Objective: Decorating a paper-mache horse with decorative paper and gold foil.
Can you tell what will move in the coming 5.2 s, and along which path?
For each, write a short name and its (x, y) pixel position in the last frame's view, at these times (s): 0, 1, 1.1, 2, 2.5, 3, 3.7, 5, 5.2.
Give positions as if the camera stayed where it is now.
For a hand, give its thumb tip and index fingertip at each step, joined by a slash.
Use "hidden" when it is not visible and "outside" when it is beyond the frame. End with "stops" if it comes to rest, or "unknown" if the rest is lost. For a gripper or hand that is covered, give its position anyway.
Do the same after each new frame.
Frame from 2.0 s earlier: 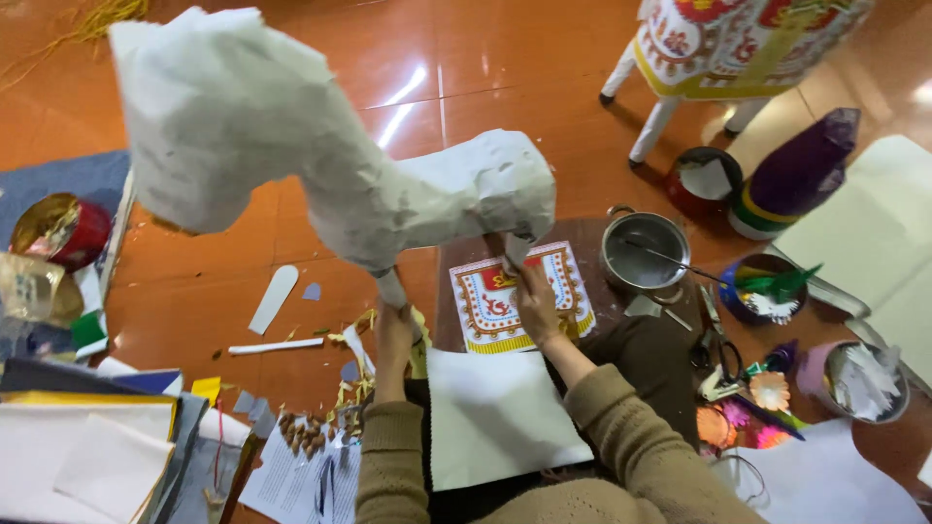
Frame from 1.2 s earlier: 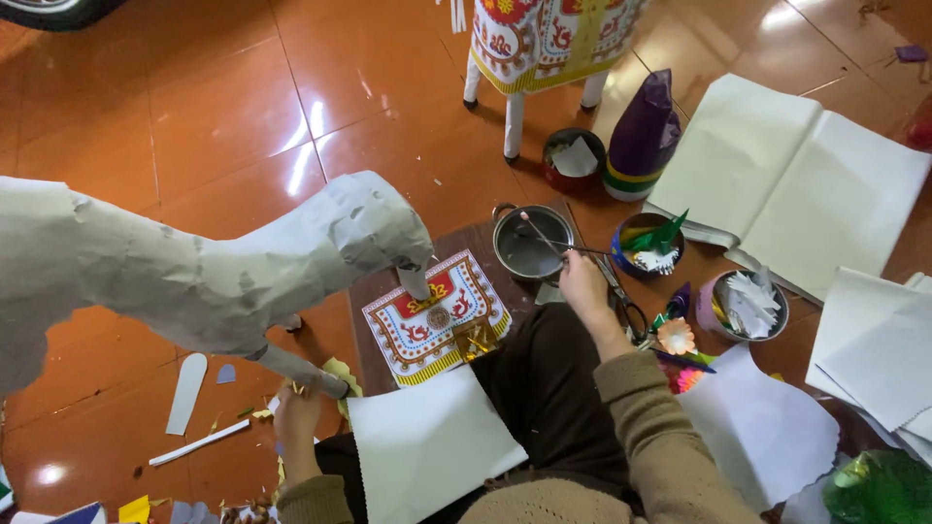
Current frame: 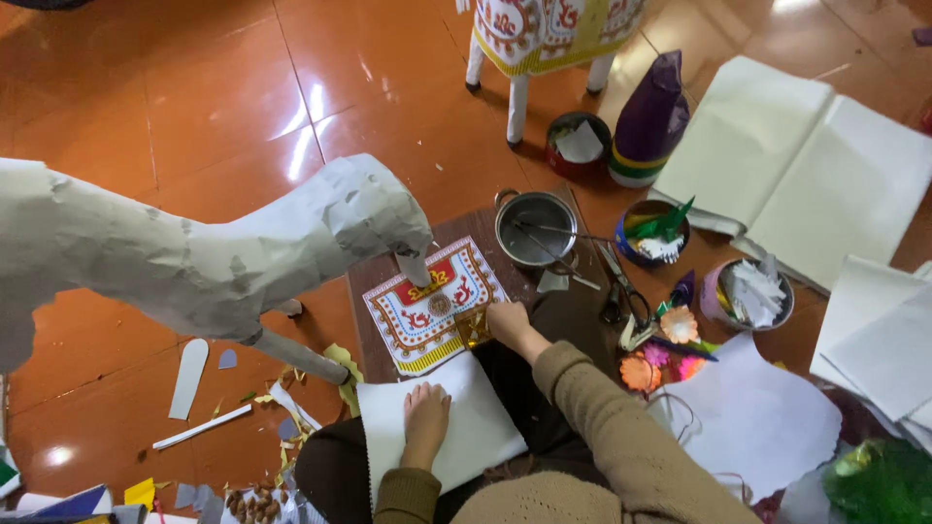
white sheet with serrated edge: (449, 429) (449, 420) (450, 415) (445, 409) (450, 420) (485, 414) (484, 415) (497, 423) (497, 423)
shiny gold foil piece: (472, 326) (600, 289) (594, 284) stops
thin wooden glue stick: (575, 277) hidden hidden hidden hidden hidden (542, 250) (537, 256) (533, 250)
left hand: (449, 397)/(440, 394) (405, 398)/(386, 389) (397, 398)/(377, 389) (384, 411)/(377, 401) (400, 405)/(401, 405) (464, 399)/(470, 380) (456, 379)/(458, 370) (439, 391)/(425, 366) (434, 388)/(423, 372)
right hand: (489, 314)/(490, 319) (620, 291)/(627, 299) (613, 289)/(614, 299) (516, 447)/(492, 429) (497, 418)/(504, 418) (542, 433)/(535, 441) (570, 266)/(567, 255) (565, 284)/(557, 273) (563, 283)/(554, 273)

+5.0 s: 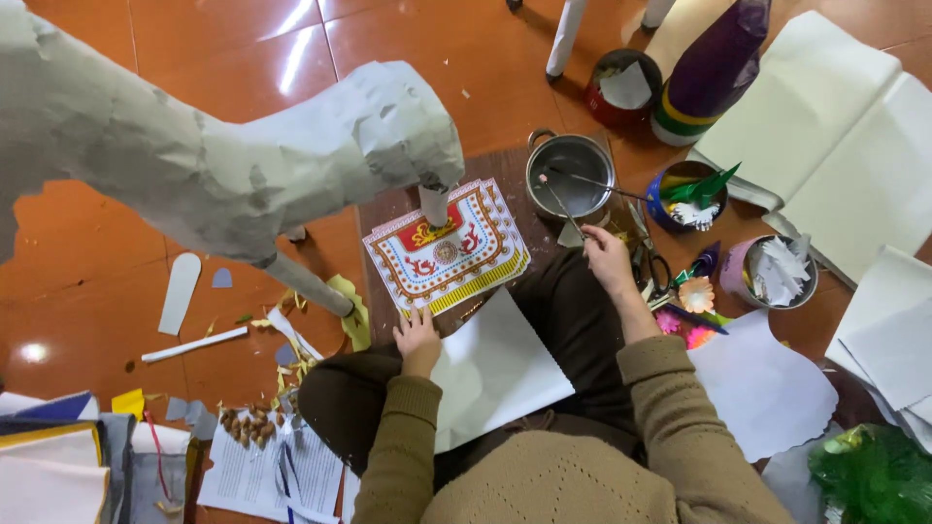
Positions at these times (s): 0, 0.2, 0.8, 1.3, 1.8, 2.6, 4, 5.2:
thin wooden glue stick: (562, 207) (555, 199) (550, 200) (588, 197) (566, 202) (505, 207) (408, 247) (568, 225)
red and gold patterned paper sheet: (444, 252) (444, 252) (450, 246) (460, 245) (449, 247) (413, 283) (406, 281) (410, 291)
left hand: (437, 332)/(425, 307) (432, 330)/(422, 313) (429, 295)/(396, 301) (431, 293)/(397, 295) (417, 280)/(405, 284) (386, 325)/(351, 312) (412, 325)/(411, 312) (351, 330)/(322, 343)
right hand: (586, 239)/(579, 228) (586, 238)/(577, 227) (587, 246)/(582, 233) (591, 247)/(586, 235) (582, 253)/(577, 239) (575, 244)/(567, 235) (474, 256)/(464, 252) (573, 224)/(555, 224)

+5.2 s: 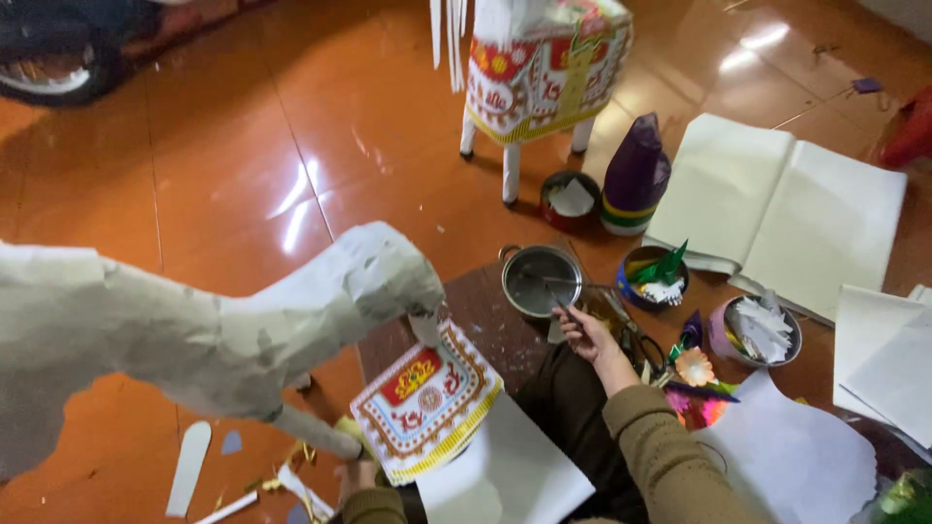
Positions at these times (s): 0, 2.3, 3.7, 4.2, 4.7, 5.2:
yellow scalloped paper cutout: hidden (368, 469) (446, 423) (459, 407) stops
left hand: (375, 455)/(347, 475) (353, 457)/(347, 464) (461, 418)/(460, 417) (441, 403)/(441, 392) (449, 410)/(449, 400) (446, 409)/(438, 389)
right hand: (568, 305)/(551, 309) (546, 311)/(539, 308) (465, 420)/(443, 399) (463, 407)/(455, 398) (469, 423)/(462, 406) unknown

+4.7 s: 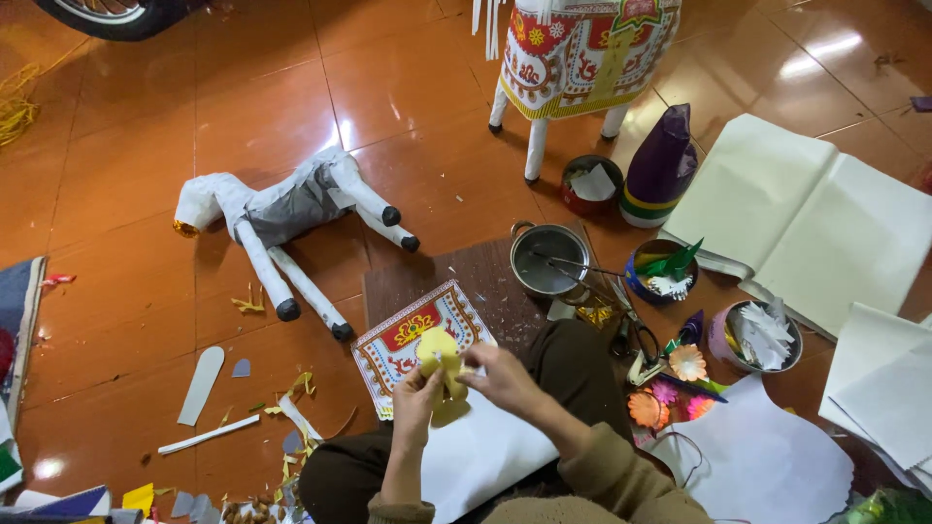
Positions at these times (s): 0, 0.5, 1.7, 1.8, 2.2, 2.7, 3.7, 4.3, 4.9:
white paper-mache horse: (262, 213) (262, 213) (262, 213) (262, 213) (262, 213) (262, 213) (262, 213) (262, 213) (193, 155)
yellow scalloped paper cutout: (440, 364) (444, 368) (476, 335) (474, 342) (455, 347) (428, 368) (411, 333) stops
left hand: (442, 371)/(443, 362) (439, 369)/(434, 351) (334, 390)/(330, 384) (328, 395)/(320, 389) (381, 363)/(381, 370) (423, 344)/(419, 345) (424, 348)/(415, 324) (273, 313)/(285, 311) (311, 276)/(291, 272)

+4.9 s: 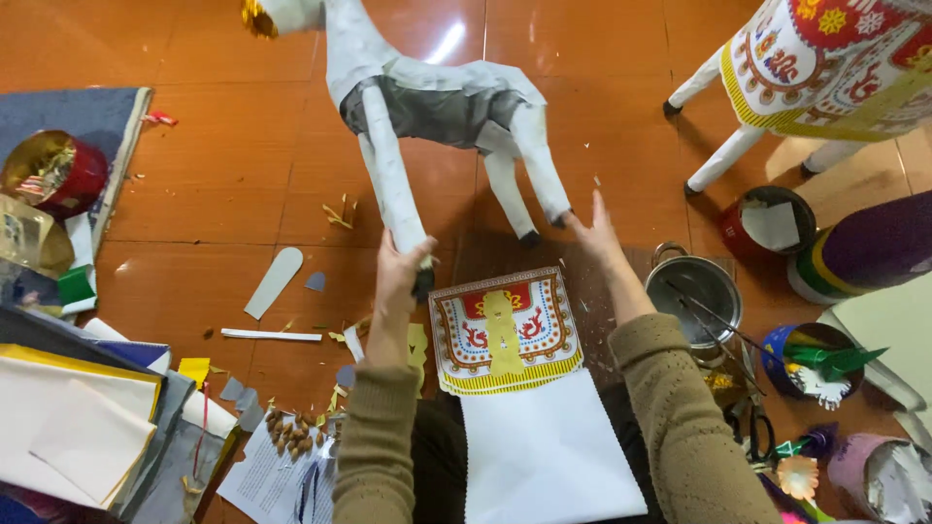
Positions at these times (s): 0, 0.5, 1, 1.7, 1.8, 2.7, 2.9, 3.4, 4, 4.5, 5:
white paper-mache horse: (400, 95) (440, 141) (441, 227) (429, 232) (428, 222) stops
left hand: (435, 241)/(411, 225) (426, 339)/(401, 305) (438, 345)/(424, 328) (431, 351)/(407, 330) (426, 353)/(401, 326) (454, 353)/(446, 337) (450, 352)/(433, 329) (433, 354)/(437, 343) (441, 385)/(440, 374) (460, 360)/(460, 343) (454, 333)/(444, 326)
right hand: (560, 216)/(593, 191) (552, 296)/(567, 269) (548, 318)/(558, 303) (545, 328)/(559, 320) (540, 336)/(549, 331) (439, 374)/(449, 368) (443, 374)/(444, 366) (447, 376)/(449, 369) (454, 371)/(458, 373) (469, 377)/(464, 358) (483, 399)/(479, 392)

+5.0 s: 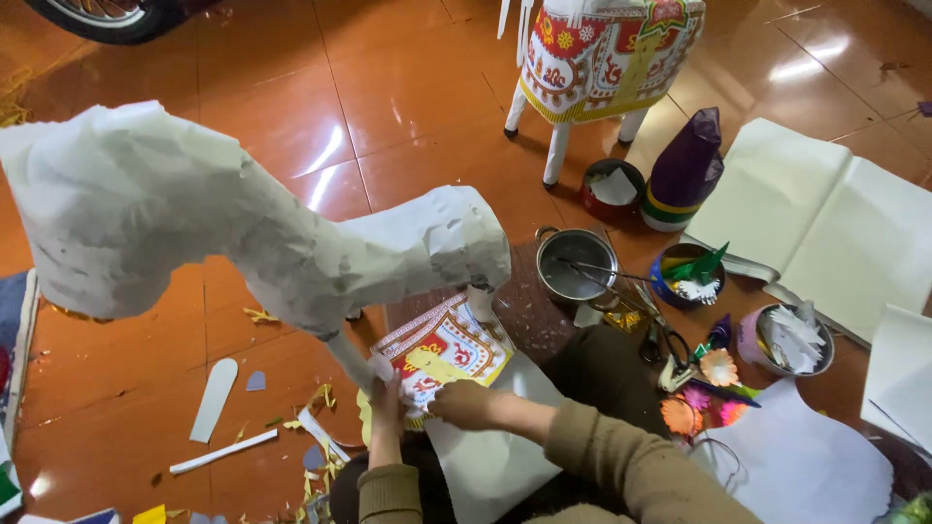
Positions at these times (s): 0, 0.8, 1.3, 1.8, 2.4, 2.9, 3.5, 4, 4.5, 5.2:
red and gold patterned paper sheet: (441, 360) (435, 437) (441, 391) (431, 332) (428, 314) (429, 311) (437, 303) (434, 298) (438, 293) (437, 303)
yellow scalloped paper cutout: (435, 364) (430, 435) (440, 383) (430, 332) (423, 315) (422, 313) (423, 313) hidden hidden hidden
left hand: (397, 370)/(389, 371) (407, 388)/(418, 375) (354, 368)/(358, 372) (331, 319)/(331, 329) (327, 316)/(324, 328) (325, 316)/(320, 326) (361, 298)/(358, 290) (429, 228)/(403, 220) (425, 231)/(403, 221) (420, 226)/(399, 205)
right hand: (443, 418)/(439, 414) (432, 404)/(420, 372) (510, 317)/(503, 311) (499, 251)/(503, 259) (492, 246)/(504, 253) (491, 243)/(503, 253) (490, 244)/(503, 254) (492, 244)/(497, 252) (492, 239)/(497, 250) (528, 243)/(536, 234)

